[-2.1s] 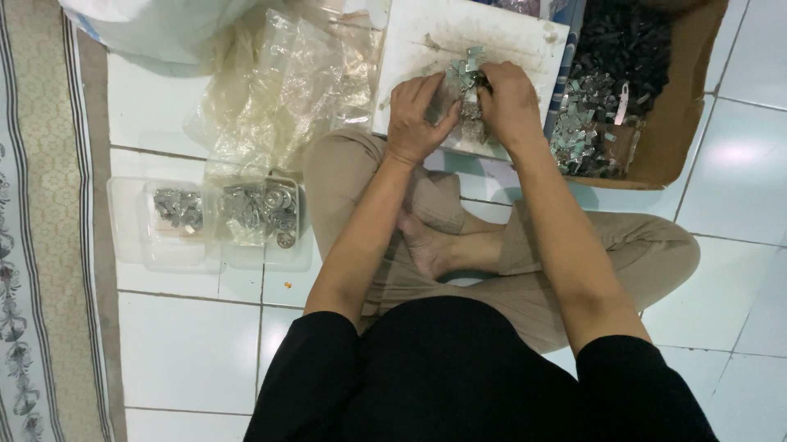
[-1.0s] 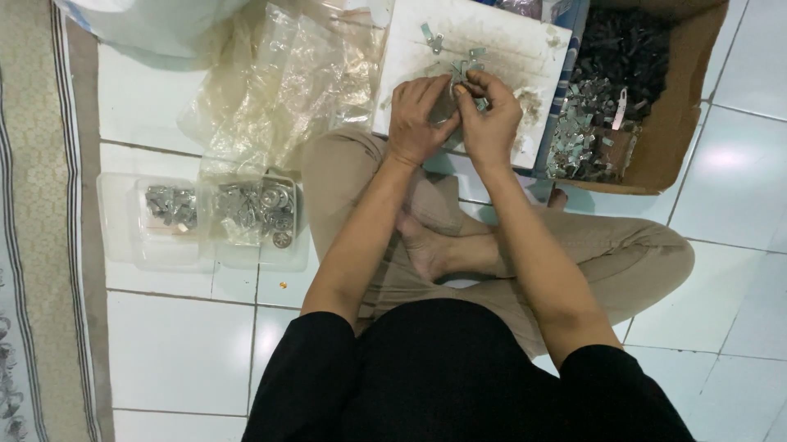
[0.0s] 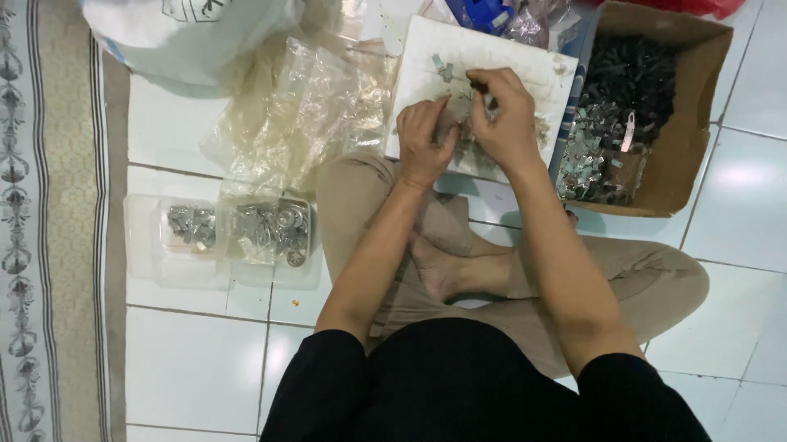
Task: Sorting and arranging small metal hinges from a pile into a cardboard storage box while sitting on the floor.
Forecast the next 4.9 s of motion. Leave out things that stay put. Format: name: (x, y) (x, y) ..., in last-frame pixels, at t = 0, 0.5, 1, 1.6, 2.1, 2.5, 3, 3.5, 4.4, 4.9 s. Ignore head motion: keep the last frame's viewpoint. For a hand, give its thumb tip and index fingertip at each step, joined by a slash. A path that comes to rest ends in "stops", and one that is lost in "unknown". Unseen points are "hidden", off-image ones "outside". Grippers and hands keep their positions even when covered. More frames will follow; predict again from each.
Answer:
loose bunch of small metal hinges: (472, 93) (469, 93) (487, 106) (487, 106) (478, 106) (478, 101) (491, 112) (488, 107) (495, 102) (495, 102)
left hand: (453, 124)/(449, 98) (456, 121)/(444, 89) (465, 136)/(457, 90) (478, 126)/(458, 107) (462, 124)/(455, 106) (471, 122)/(452, 107) (477, 134)/(450, 104) (473, 147)/(458, 102) (484, 128)/(464, 114) (479, 125)/(467, 117)
right hand: (479, 92)/(467, 73) (486, 116)/(462, 89) (480, 135)/(478, 105) (484, 116)/(486, 97) (474, 116)/(477, 91) (483, 111)/(484, 83) (490, 136)/(511, 110) (491, 122)/(496, 109) (482, 117)/(491, 107) (473, 126)/(475, 110)

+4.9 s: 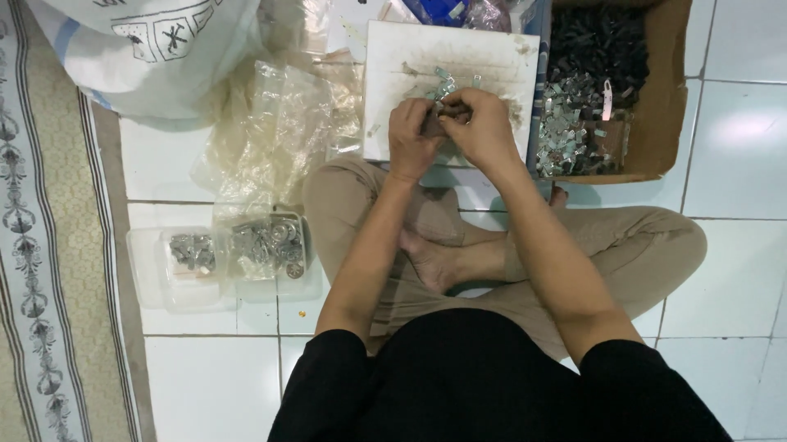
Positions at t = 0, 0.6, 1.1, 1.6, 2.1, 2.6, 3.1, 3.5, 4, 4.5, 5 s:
loose bunch of small metal hinges: (443, 86) (443, 86) (451, 97) (449, 96) (443, 90) (437, 86) (437, 86) (452, 90) (449, 105) stops
stack of small metal hinges: (433, 119) (418, 116) (420, 117) (423, 117) (424, 116) (425, 119) (422, 120) (407, 114) (418, 113) stops
left hand: (448, 116)/(435, 110) (445, 114)/(422, 104) (444, 116)/(422, 99) (428, 126)/(420, 97) (454, 125)/(424, 100) (441, 114)/(424, 103) (437, 114)/(424, 107) (431, 108)/(411, 102) (441, 109)/(418, 99) (450, 110)/(423, 102) (442, 110)/(422, 99)
right hand: (443, 117)/(443, 102) (468, 139)/(502, 102) (464, 103)/(468, 85) (448, 106)/(451, 87) (456, 102)/(462, 94) (432, 110)/(441, 99) (436, 120)/(431, 107) (442, 104)/(463, 71) (457, 103)/(451, 88) (463, 126)/(453, 96) (460, 120)/(492, 78)

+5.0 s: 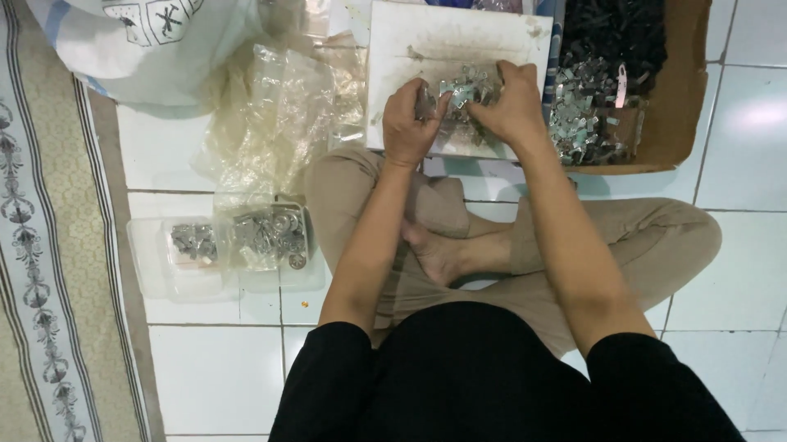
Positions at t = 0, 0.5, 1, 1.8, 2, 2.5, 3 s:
left hand: (448, 97)/(427, 85) (445, 95)/(426, 82) (454, 100)/(427, 95) (427, 101)/(426, 90) (420, 105)/(426, 86) (434, 104)/(435, 89) (454, 84)/(433, 87)
right hand: (466, 107)/(501, 63) (459, 99)/(462, 76) (461, 95)/(466, 83) (436, 108)/(432, 102) (434, 101)/(429, 92) (441, 93)/(431, 87) (475, 117)/(494, 89)

